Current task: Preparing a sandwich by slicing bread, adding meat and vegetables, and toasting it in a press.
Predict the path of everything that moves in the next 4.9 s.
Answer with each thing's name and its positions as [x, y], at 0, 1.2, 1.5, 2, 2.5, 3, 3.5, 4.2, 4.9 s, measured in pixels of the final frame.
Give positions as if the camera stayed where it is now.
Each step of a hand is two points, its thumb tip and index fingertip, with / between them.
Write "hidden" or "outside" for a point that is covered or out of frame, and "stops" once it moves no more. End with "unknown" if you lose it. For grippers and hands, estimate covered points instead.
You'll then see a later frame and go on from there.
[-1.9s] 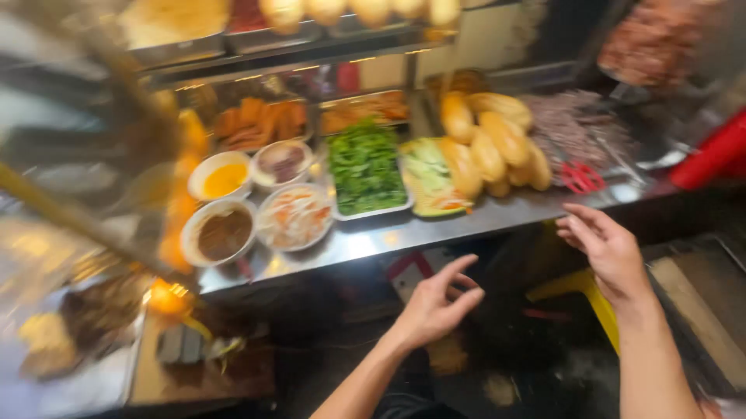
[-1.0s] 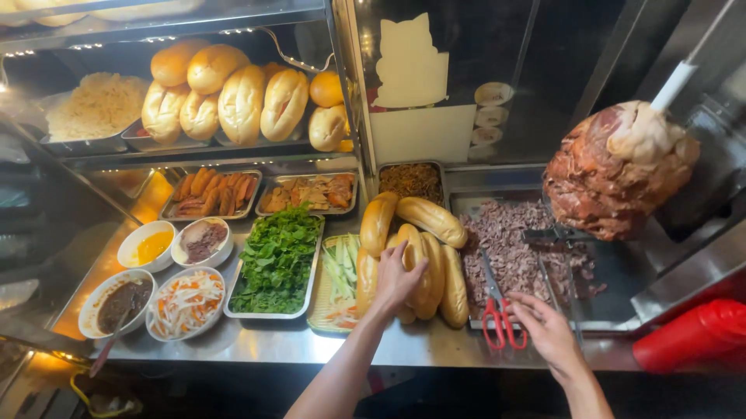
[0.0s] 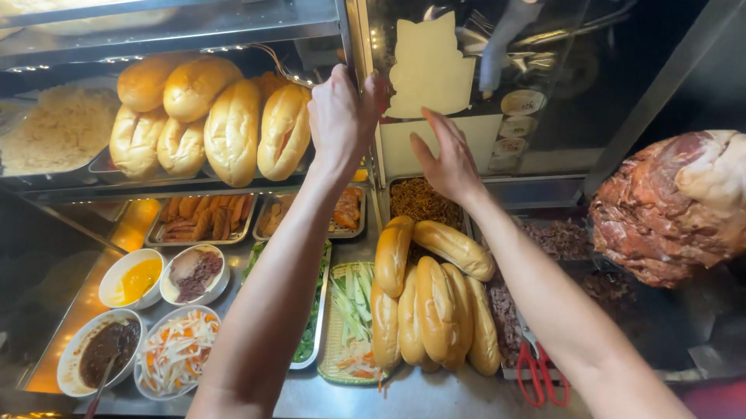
split baguette roll: [436, 308] [436, 308] [436, 308] [436, 308] [436, 308] [439, 303] [459, 306] [456, 303] [417, 312]
sliding glass pane with cat-shaped sticker: [476, 88] [499, 78] [506, 79] [551, 90] [532, 155] stops
left hand: [373, 76]/[360, 88] [366, 75]/[363, 86] [366, 73]/[363, 82] [368, 88]/[359, 75] [444, 307]/[417, 284] [450, 311]/[415, 279] [463, 342]/[442, 295] [439, 323]/[448, 298] [399, 352]/[386, 297]
right hand: [414, 140]/[424, 111] [448, 45]/[450, 12] [417, 61]/[453, 10] [457, 80]/[513, 37] [502, 260]/[500, 268] [469, 320]/[470, 302] [471, 329]/[478, 267] [481, 310]/[459, 287] [440, 346]/[421, 278]

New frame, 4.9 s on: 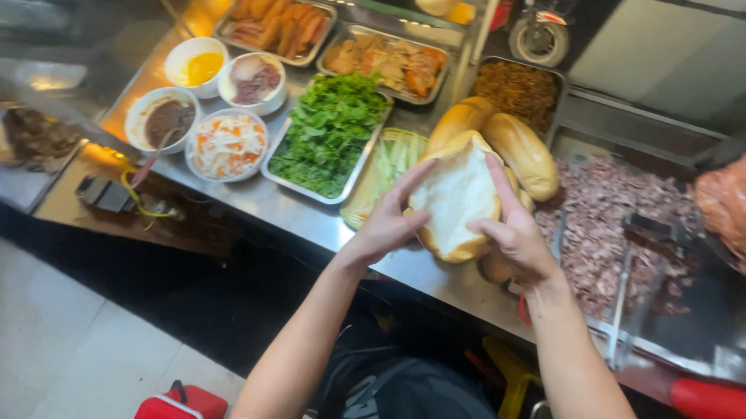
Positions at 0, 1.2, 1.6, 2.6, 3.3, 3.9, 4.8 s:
split baguette roll: [457, 196] [439, 132] [313, 131] [115, 107] [133, 104] [141, 77] [131, 78]
small metal butter spoon: hidden hidden hidden [174, 49] [155, 45] [89, 62] [113, 24]
left hand: [426, 218]/[436, 161] [381, 159]/[397, 118] [269, 163]/[278, 137] [89, 121]/[51, 86] [114, 116]/[72, 77] [128, 96]/[73, 41] [122, 102]/[61, 48]
right hand: [470, 228]/[481, 158] [413, 166]/[452, 108] [298, 152]/[321, 92] [190, 43]/[204, 46] [182, 43]/[187, 51] [142, 91]/[131, 81] [159, 51]/[158, 47]

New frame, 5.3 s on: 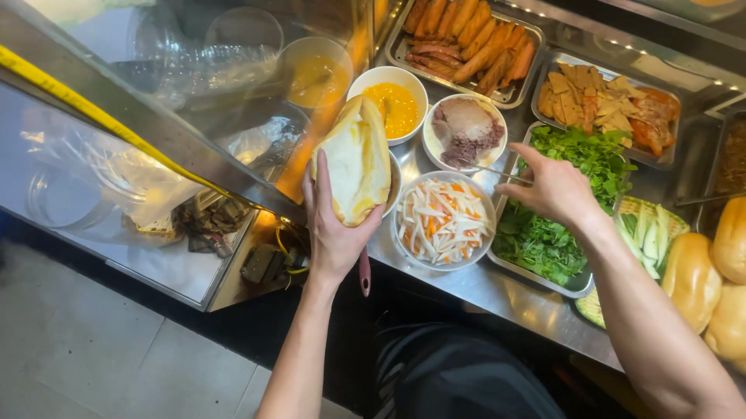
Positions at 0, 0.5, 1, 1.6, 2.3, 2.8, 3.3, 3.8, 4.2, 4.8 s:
split baguette roll: [354, 161] [390, 161] [395, 167] [399, 169] [423, 138] [436, 149] [409, 134] [424, 149] [453, 154] [670, 241]
long metal pâté spoon: [495, 171] [490, 169] [501, 171] [501, 160] [471, 190] [498, 147] [469, 213] [524, 130] [507, 174] [507, 174]
left hand: [382, 208]/[319, 149] [414, 209]/[355, 148] [416, 215]/[358, 152] [419, 215]/[366, 152] [434, 204]/[395, 123] [443, 213]/[408, 136] [422, 200]/[384, 121] [424, 222]/[404, 153] [467, 234]/[407, 147] [642, 279]/[631, 216]
right hand: [492, 183]/[507, 144] [483, 178]/[482, 170] [500, 172]/[492, 165] [527, 160]/[509, 158] [523, 199]/[507, 190] [515, 155]/[507, 145] [509, 241]/[496, 231] [567, 126]/[549, 126] [506, 184]/[518, 153] outside

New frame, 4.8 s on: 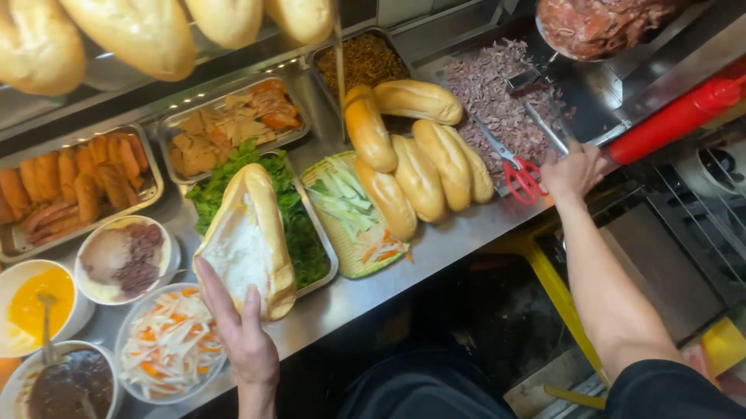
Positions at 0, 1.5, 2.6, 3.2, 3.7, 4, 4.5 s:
split baguette roll: [248, 242] [198, 353] [223, 288] [226, 298] [228, 299] [219, 301] [216, 301]
metal tongs: [550, 130] [308, 285] [282, 275] [270, 282] [285, 276] [279, 293] [303, 299]
left hand: [253, 290]/[201, 257] [225, 388]/[158, 372] [286, 301]/[188, 319] [286, 309]/[192, 326] [287, 312]/[199, 323] [282, 307]/[184, 333] [279, 309]/[173, 338]
right hand: [544, 153]/[559, 142] [340, 278]/[325, 263] [315, 284]/[306, 251] [307, 296]/[298, 263] [318, 290]/[310, 259] [315, 312]/[303, 276] [345, 308]/[328, 273]

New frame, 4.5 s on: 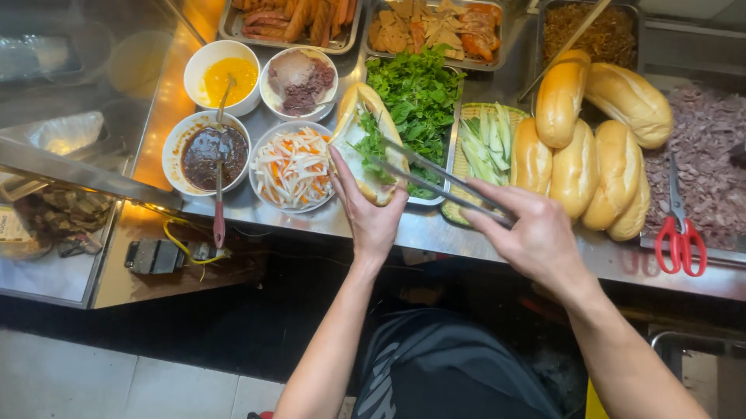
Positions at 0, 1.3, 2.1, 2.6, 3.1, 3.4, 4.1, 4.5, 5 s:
split baguette roll: [368, 143] [447, 133] [677, 184] [711, 188] [709, 177] [721, 175] outside outside [735, 147]
metal tongs: [441, 184] [502, 199] [732, 215] [741, 225] [706, 222] [717, 223] [740, 240] outside outside
left hand: [403, 185]/[326, 147] [473, 184]/[417, 127] [665, 239]/[636, 158] [705, 237]/[675, 162] [705, 228]/[677, 147] [708, 226]/[687, 144] outside/[727, 130] [737, 212]/[715, 123] [732, 206]/[693, 117]
right hand: [471, 214]/[476, 178] [508, 231]/[529, 206] outside outside [737, 249]/outside [744, 250]/outside outside outside outside

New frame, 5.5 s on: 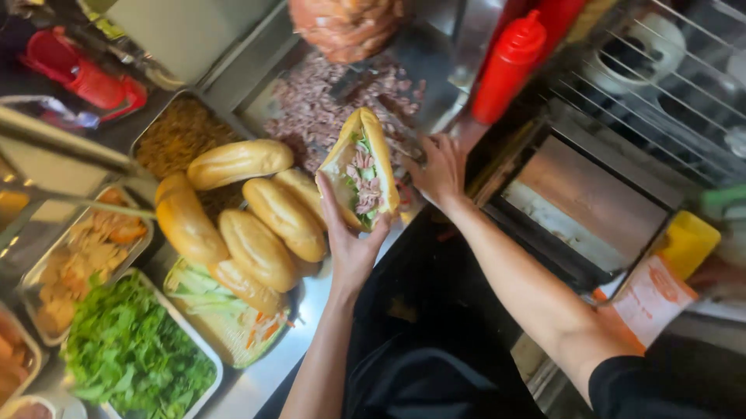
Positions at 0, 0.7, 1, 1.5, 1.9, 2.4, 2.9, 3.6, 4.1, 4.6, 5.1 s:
split baguette roll: [360, 170] [542, 206] [553, 217] [551, 222] [530, 198] [277, 219] [259, 236] [273, 184] [246, 205] [218, 214] [185, 247]
metal tongs: [402, 134] [397, 145] [397, 145] [397, 145] [397, 145] [386, 136] [377, 148] [323, 185] [292, 174] [291, 215] [273, 250]
left hand: [387, 217]/[316, 173] [541, 244]/[518, 190] [544, 251]/[535, 199] [539, 256]/[530, 202] [524, 251]/[492, 184] [297, 253]/[239, 231] [285, 260]/[219, 244] [324, 208]/[230, 201] [302, 231]/[209, 229] [278, 236]/[182, 244] [219, 285]/[157, 276]
right hand: [410, 158]/[421, 136] [507, 249]/[498, 240] [525, 253]/[518, 233] [518, 255]/[515, 241] [516, 234]/[495, 218] [401, 163]/[411, 140] [393, 169]/[387, 144] [343, 212]/[336, 174] [310, 206]/[301, 172] [314, 245]/[298, 210] [287, 287]/[273, 252]

